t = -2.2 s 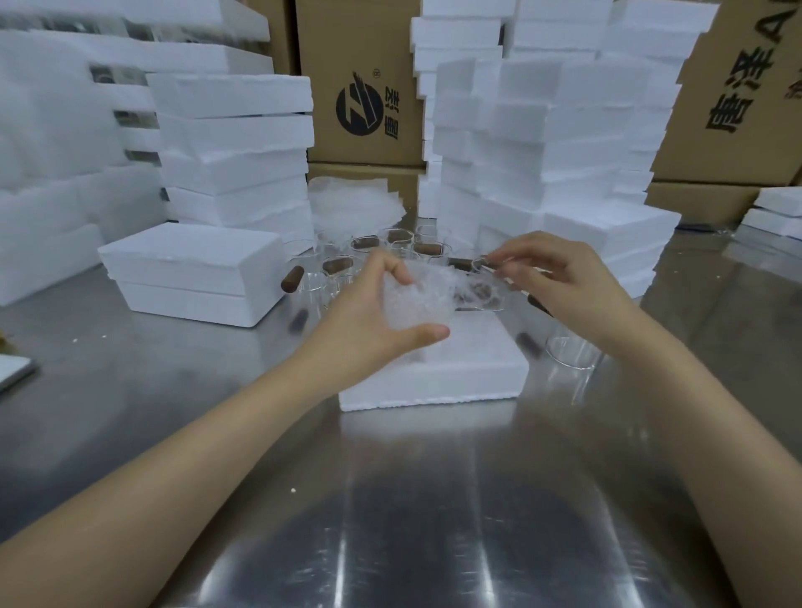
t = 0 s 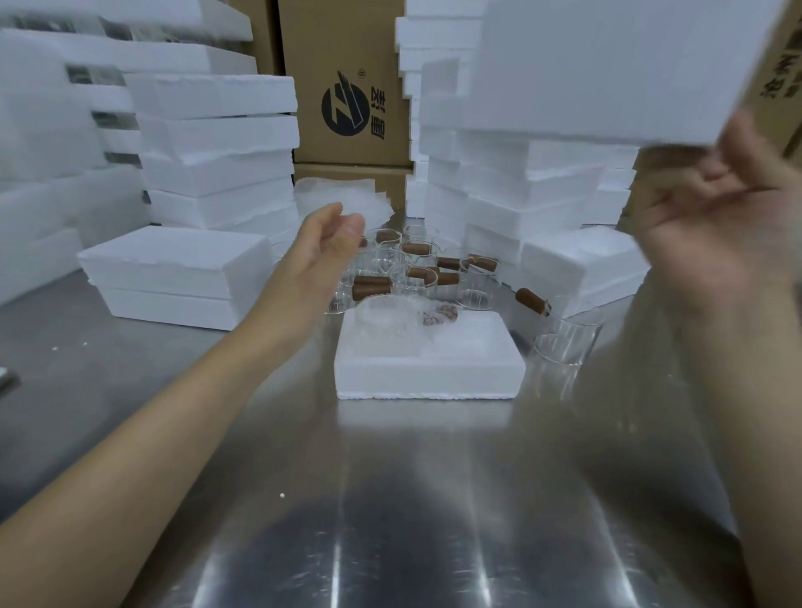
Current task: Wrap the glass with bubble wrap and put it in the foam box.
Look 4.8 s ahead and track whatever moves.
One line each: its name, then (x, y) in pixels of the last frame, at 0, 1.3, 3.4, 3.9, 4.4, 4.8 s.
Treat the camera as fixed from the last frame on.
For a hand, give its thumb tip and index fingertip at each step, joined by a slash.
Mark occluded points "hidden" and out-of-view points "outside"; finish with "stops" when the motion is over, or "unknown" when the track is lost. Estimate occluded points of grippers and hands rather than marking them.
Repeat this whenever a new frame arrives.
white foam box base: (429, 355) (430, 377) hidden (160, 231) stops
white foam box lid: (620, 69) (435, 317) hidden (153, 188) stops
white foam box base: (584, 257) (584, 257) (584, 257) (584, 257) (579, 254) (512, 177)
left hand: (354, 208)/(352, 201) (344, 279)/(376, 306) unknown
right hand: (644, 146)/(654, 134) (491, 310)/(479, 301) (452, 329)/(431, 269) (491, 271)/(468, 261) (568, 279)/(569, 253) (528, 202)/(549, 160)

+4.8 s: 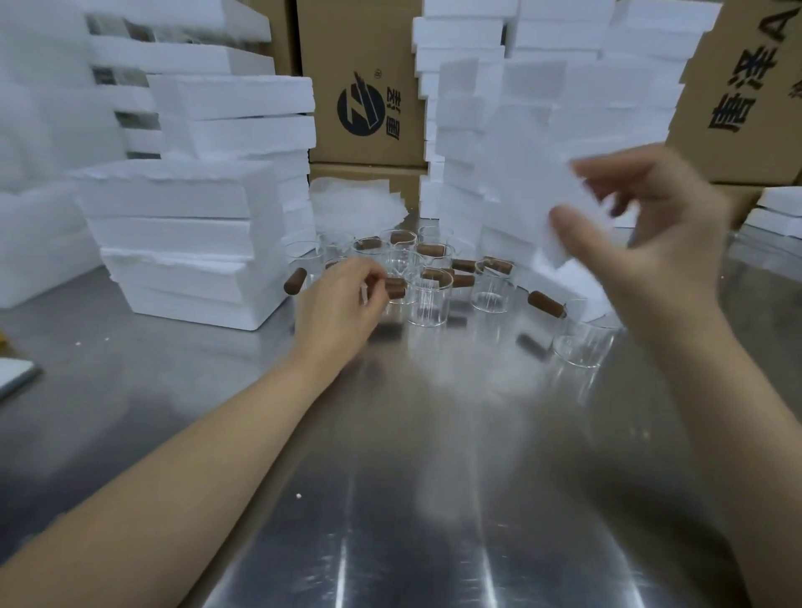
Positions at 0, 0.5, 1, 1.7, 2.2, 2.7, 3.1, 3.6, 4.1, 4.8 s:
white foam box base: (541, 182) (440, 355) (443, 371) stops
glass cup with wooden handle: (302, 261) (302, 261) (302, 261) (302, 261) (302, 261) (297, 252) (330, 260) (435, 235) (461, 261) (322, 221)
left hand: (378, 280)/(384, 276) (355, 288)/(348, 261) (372, 302)/(359, 268) (349, 302)/(340, 307) (345, 301)/(337, 283) (330, 293)/(322, 272) (325, 269)/(320, 275) (383, 238)/(379, 252) (456, 262)/(454, 270) (374, 261)/(350, 243)
right hand: (552, 206)/(576, 164) (404, 410)/(389, 386) (424, 339)/(408, 342) (435, 331)/(420, 339) (435, 332)/(424, 339) (433, 337)/(422, 344) (433, 337)/(422, 344) (451, 289)/(469, 218) (440, 305)/(484, 241) (357, 208)/(355, 221)

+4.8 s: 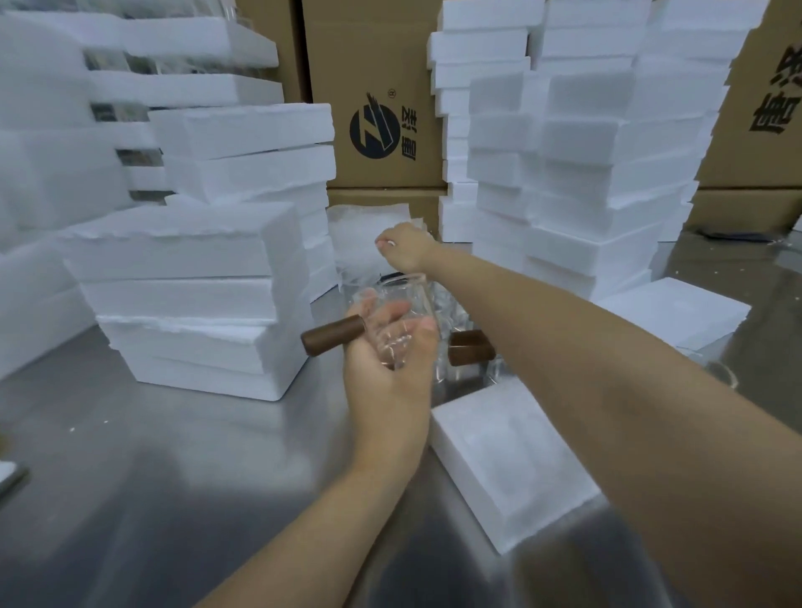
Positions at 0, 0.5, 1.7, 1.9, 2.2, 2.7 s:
glass cup with wooden handle: (399, 320) (385, 316) (533, 416) (506, 358) (501, 341) (539, 339)
bubble wrap sheet: (370, 238) (369, 239) (481, 324) (497, 320) (493, 329) (465, 281)
left hand: (421, 317)/(388, 294) (410, 311)/(390, 303) (566, 460)/(543, 326) (529, 414)/(486, 292) (523, 380)/(451, 283) (449, 313)/(416, 245)
right hand: (382, 241)/(379, 254) (390, 266)/(391, 254) (555, 299)/(554, 303) (599, 301)/(578, 261) (517, 363)/(522, 363) (531, 355)/(520, 362)

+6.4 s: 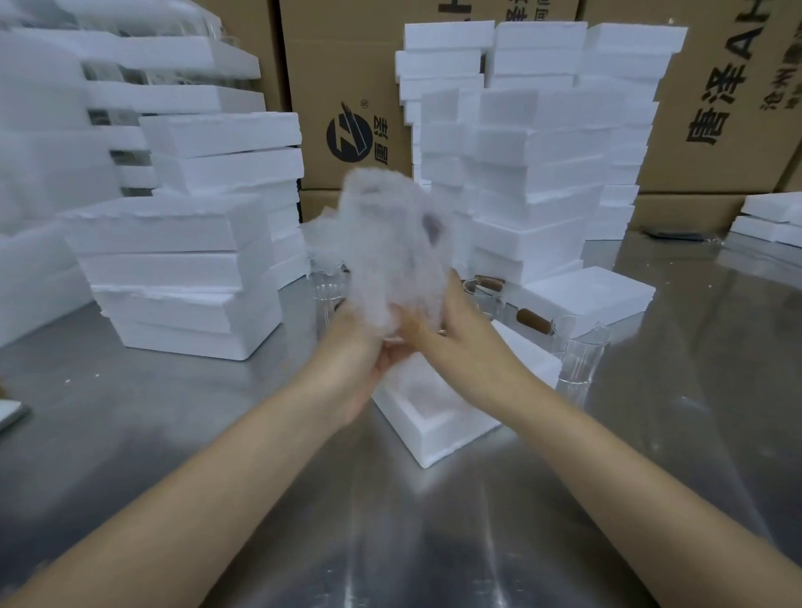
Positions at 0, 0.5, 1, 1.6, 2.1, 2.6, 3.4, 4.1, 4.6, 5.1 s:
glass cup with wooden handle: (399, 276) (443, 300) (429, 293) (393, 289) (426, 280) (434, 284) (413, 301) (434, 314) (446, 334) (417, 304)
bubble wrap sheet: (391, 248) (444, 282) (428, 274) (384, 274) (431, 272) (441, 281) (413, 296) (436, 306) (448, 330) (423, 299)
left hand: (411, 301)/(442, 286) (453, 299)/(441, 251) (434, 330)/(437, 279) (389, 293)/(404, 271) (398, 252)/(418, 268) (388, 265)/(400, 263) (390, 262)/(387, 314) (430, 306)/(408, 342) (450, 323)/(414, 355) (429, 306)/(421, 280)
right hand: (386, 309)/(388, 276) (440, 322)/(428, 322) (435, 305)/(412, 282) (391, 302)/(401, 240) (416, 285)/(411, 262) (415, 288)/(403, 266) (417, 280)/(379, 284) (438, 258)/(404, 249) (435, 263)/(405, 288) (417, 293)/(392, 282)

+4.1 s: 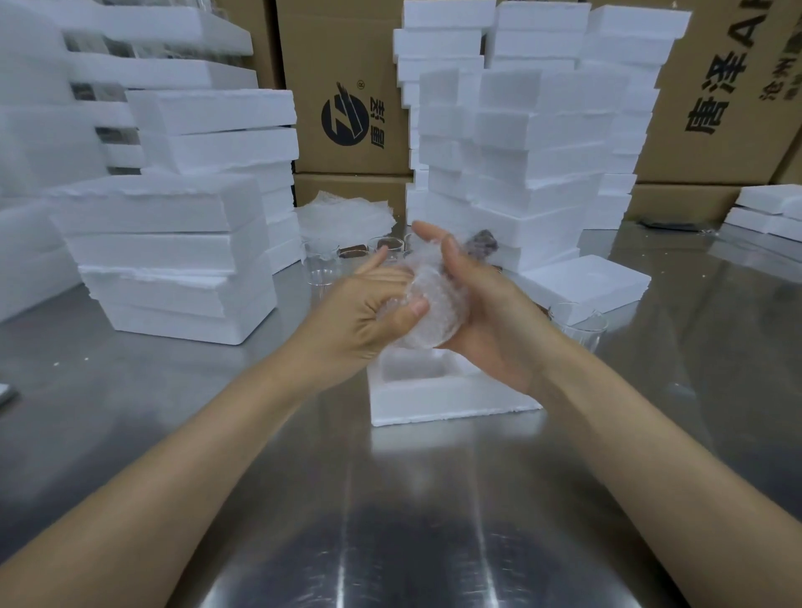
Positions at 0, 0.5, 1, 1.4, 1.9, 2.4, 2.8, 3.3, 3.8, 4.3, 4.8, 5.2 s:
glass cup with wooden handle: (432, 298) (445, 319) (416, 288) (424, 299) (415, 288) (432, 296) (431, 276) (430, 301) (406, 270) (401, 281) (402, 293) (444, 321)
bubble wrap sheet: (435, 291) (447, 315) (422, 283) (429, 294) (417, 283) (438, 288) (439, 274) (432, 297) (410, 265) (401, 275) (402, 287) (444, 318)
left hand: (429, 291)/(406, 327) (449, 308)/(412, 340) (428, 290)/(420, 264) (389, 282)/(395, 195) (363, 242)/(386, 202) (435, 282)/(432, 220) (384, 248)/(389, 203) (386, 275)/(398, 231) (392, 259)/(397, 239) (399, 257)/(412, 261) (384, 268)/(374, 219) (455, 354)/(461, 284)
right hand: (438, 241)/(402, 232) (435, 247)/(404, 272) (417, 276)/(390, 266) (382, 340)/(385, 330) (393, 313)/(389, 285) (394, 338)/(401, 320) (406, 305)/(417, 237) (391, 326)/(410, 221) (407, 299)/(413, 224) (410, 281)/(411, 257) (414, 293)/(389, 275) (465, 289)/(432, 260)

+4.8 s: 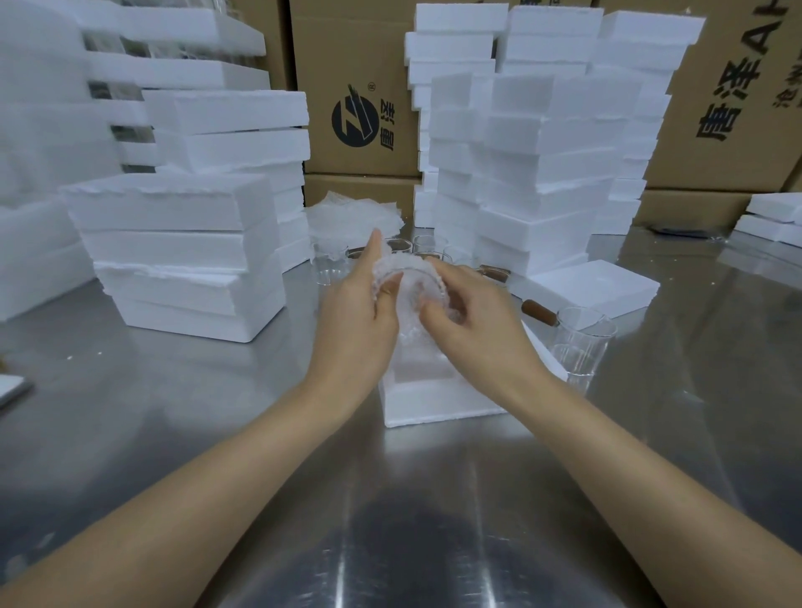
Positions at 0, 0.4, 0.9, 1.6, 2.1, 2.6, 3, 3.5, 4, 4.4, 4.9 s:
white foam box base: (454, 382) (454, 382) (454, 382) (471, 388) (463, 381) (468, 378) (471, 372) (471, 372) (470, 365) (461, 371) (461, 371)
white foam box lid: (593, 291) (593, 291) (593, 291) (593, 291) (593, 291) (591, 283) (591, 292) (604, 298) (611, 276) (654, 165) (477, 293)
glass cup with wooden handle: (412, 295) (454, 324) (444, 345) (445, 343) (446, 342) (453, 341) (456, 335) (444, 334) (452, 331) (433, 334) (433, 334)
bubble wrap sheet: (412, 288) (454, 320) (452, 343) (452, 343) (453, 341) (458, 342) (461, 334) (449, 331) (457, 330) (438, 332) (438, 332)
left hand: (395, 269)/(385, 221) (464, 356)/(471, 287) (444, 355)/(424, 344) (454, 358)/(413, 367) (465, 352)/(401, 372) (456, 341)/(438, 331) (462, 336)/(437, 323) (453, 386)/(426, 343) (445, 343)/(432, 345) (414, 259)/(405, 243) (373, 220)/(363, 249)
right hand: (424, 295)/(400, 276) (475, 292)/(442, 263) (499, 318)/(496, 326) (495, 332)/(492, 334) (543, 266)/(539, 281) (586, 288)/(582, 298) (635, 313)/(593, 300) (565, 337)/(602, 282) (588, 276)/(614, 250) (672, 206)/(628, 176) (535, 285)/(509, 239)

